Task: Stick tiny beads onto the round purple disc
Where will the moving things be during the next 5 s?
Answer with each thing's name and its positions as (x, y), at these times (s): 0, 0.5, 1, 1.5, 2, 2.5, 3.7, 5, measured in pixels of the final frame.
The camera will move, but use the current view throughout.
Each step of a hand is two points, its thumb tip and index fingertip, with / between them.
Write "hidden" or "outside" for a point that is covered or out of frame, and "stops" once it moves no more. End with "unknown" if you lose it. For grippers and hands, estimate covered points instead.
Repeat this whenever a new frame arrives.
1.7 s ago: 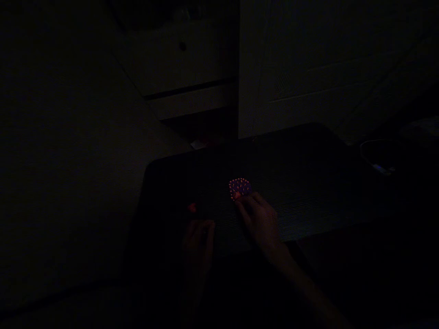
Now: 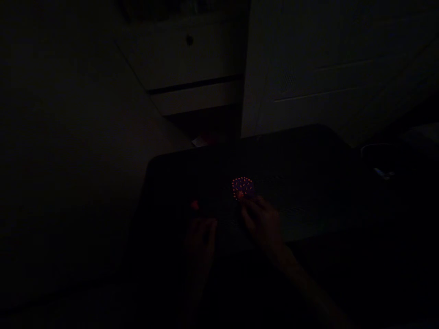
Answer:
small red piece: (194, 205) (194, 205) (194, 205) (194, 205) (194, 205) (194, 205) (206, 210) (209, 217)
left hand: (213, 223)/(215, 222) (222, 219)/(225, 224) (222, 215)/(228, 219) (224, 217)/(228, 221) (225, 217)/(228, 221) (225, 216)/(228, 221) (206, 210)/(207, 208) (210, 219)/(210, 212)
right hand: (245, 206)/(238, 199) (233, 225)/(226, 221) (245, 205)/(244, 204) (244, 204)/(240, 202) (245, 205)/(240, 204) (244, 207)/(241, 207) (233, 212)/(226, 209) (211, 223)/(206, 216)

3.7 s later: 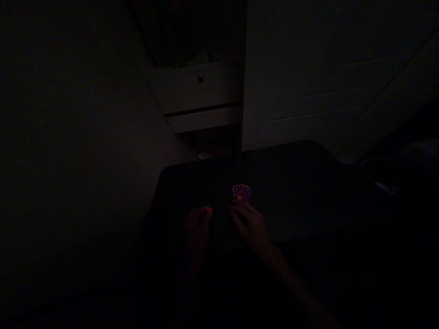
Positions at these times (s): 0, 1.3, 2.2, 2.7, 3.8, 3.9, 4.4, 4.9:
left hand: (210, 211)/(210, 210) (213, 217)/(213, 213) (212, 217)/(216, 212) (214, 219)/(215, 212) (206, 212)/(208, 212) (207, 213)/(208, 213) (213, 216)/(215, 213) (216, 221)/(216, 215)
right hand: (233, 212)/(227, 209) (214, 222)/(209, 216) (218, 221)/(215, 217) (216, 221)/(213, 218) (212, 219)/(212, 217) (212, 220)/(212, 218) (216, 214)/(212, 214) (217, 217)/(216, 218)

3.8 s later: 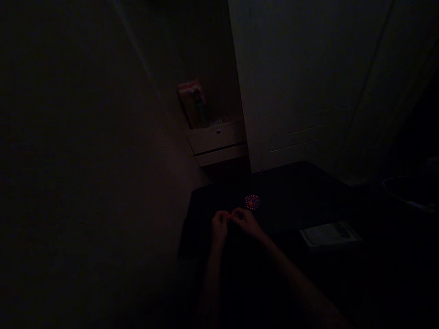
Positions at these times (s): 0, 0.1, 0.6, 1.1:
left hand: (226, 212)/(228, 215) (226, 212)/(228, 215) (231, 214)/(233, 215) (233, 218)/(233, 215)

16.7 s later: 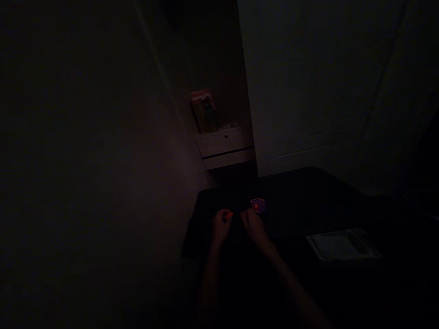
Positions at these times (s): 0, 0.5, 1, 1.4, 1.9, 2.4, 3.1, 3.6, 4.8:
small red piece: (229, 215) (230, 215) (232, 216) (239, 214) (237, 226) (234, 223) (236, 226) (237, 230) (221, 239)
left hand: (231, 216)/(230, 213) (231, 216)/(231, 214) (234, 217)/(233, 214) (239, 214)/(239, 212) (239, 226)/(238, 224) (236, 223)/(235, 221) (238, 226)/(237, 224) (239, 231)/(238, 229) (223, 239)/(223, 237)
right hand: (243, 214)/(242, 218) (244, 215)/(242, 217) (245, 214)/(246, 219) (249, 212)/(251, 217) (251, 227)/(248, 229) (245, 225)/(248, 228) (247, 228)/(249, 232) (248, 234)/(247, 236) (243, 234)/(242, 233)

